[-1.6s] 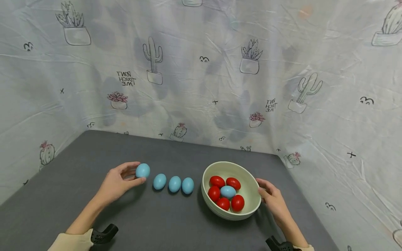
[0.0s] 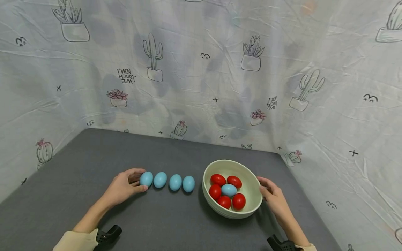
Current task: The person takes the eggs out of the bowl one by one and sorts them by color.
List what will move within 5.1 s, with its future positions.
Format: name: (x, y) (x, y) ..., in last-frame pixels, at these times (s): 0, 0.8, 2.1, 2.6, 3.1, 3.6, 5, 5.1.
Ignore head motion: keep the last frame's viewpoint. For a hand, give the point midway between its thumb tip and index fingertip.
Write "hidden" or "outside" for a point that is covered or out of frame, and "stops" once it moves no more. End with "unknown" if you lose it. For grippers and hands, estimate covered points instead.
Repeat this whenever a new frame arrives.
light blue egg: (229, 190) (229, 190) (229, 190) (229, 190) (229, 190) (229, 190) (247, 201) (247, 201)
left hand: (143, 180) (144, 179) (154, 164) (213, 171) (235, 178) (237, 181) (245, 199) (246, 201)

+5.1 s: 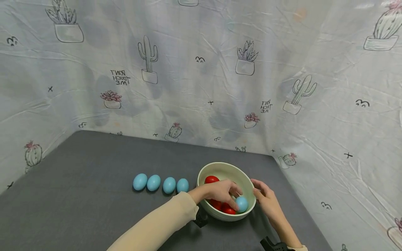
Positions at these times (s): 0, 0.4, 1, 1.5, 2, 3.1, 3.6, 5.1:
light blue egg: (241, 204) (241, 205) (241, 206) (242, 205) (242, 187) (126, 174) (126, 177) (126, 181)
left hand: (240, 203) (240, 207) (242, 209) (242, 207) (240, 190) (122, 175) (122, 177) (121, 183)

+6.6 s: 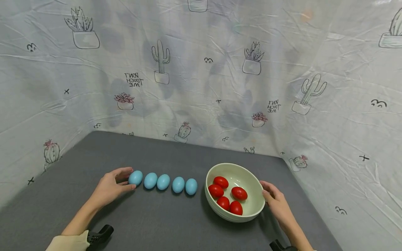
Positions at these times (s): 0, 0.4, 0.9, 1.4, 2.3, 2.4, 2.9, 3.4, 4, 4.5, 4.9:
red egg: (239, 193) (239, 193) (239, 193) (239, 193) (239, 193) (239, 193) (239, 193) (251, 199) (256, 199) stops
left hand: (130, 179) (130, 178) (129, 176) (155, 159) (244, 179) (245, 180) (245, 178) (250, 192) (255, 200) stops

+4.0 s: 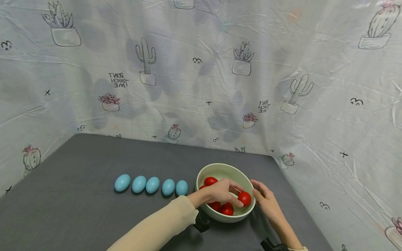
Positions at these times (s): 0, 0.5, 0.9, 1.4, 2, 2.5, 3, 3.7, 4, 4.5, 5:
red egg: (244, 199) (245, 201) (245, 201) (241, 182) (187, 194) (178, 205) (180, 207) (180, 209) (182, 213) stops
left hand: (242, 201) (244, 201) (244, 202) (240, 184) (187, 195) (178, 207) (179, 208) (177, 210) (185, 206) (218, 197) (238, 192)

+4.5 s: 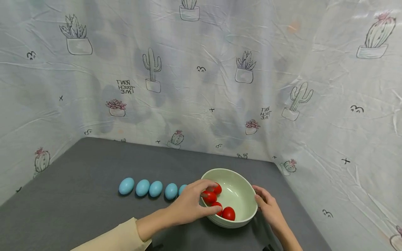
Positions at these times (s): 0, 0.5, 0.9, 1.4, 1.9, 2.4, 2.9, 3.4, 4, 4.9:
red egg: (229, 214) (229, 214) (229, 214) (229, 214) (229, 214) (238, 211) (239, 209) (239, 209) (215, 187) (173, 201)
left hand: (219, 199) (239, 196) (240, 203) (240, 206) (239, 212) (239, 214) (242, 211) (242, 210) (217, 187) (172, 201)

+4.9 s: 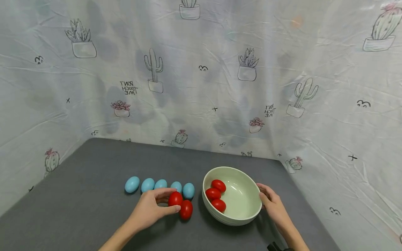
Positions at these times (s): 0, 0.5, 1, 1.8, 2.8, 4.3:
red egg: (176, 200) (169, 205) (171, 207) (172, 209) (172, 204) (172, 204)
red egg: (219, 206) (219, 206) (219, 206) (219, 206) (219, 206) (239, 211)
left hand: (175, 200) (171, 205) (171, 207) (171, 209) (222, 183) (239, 214)

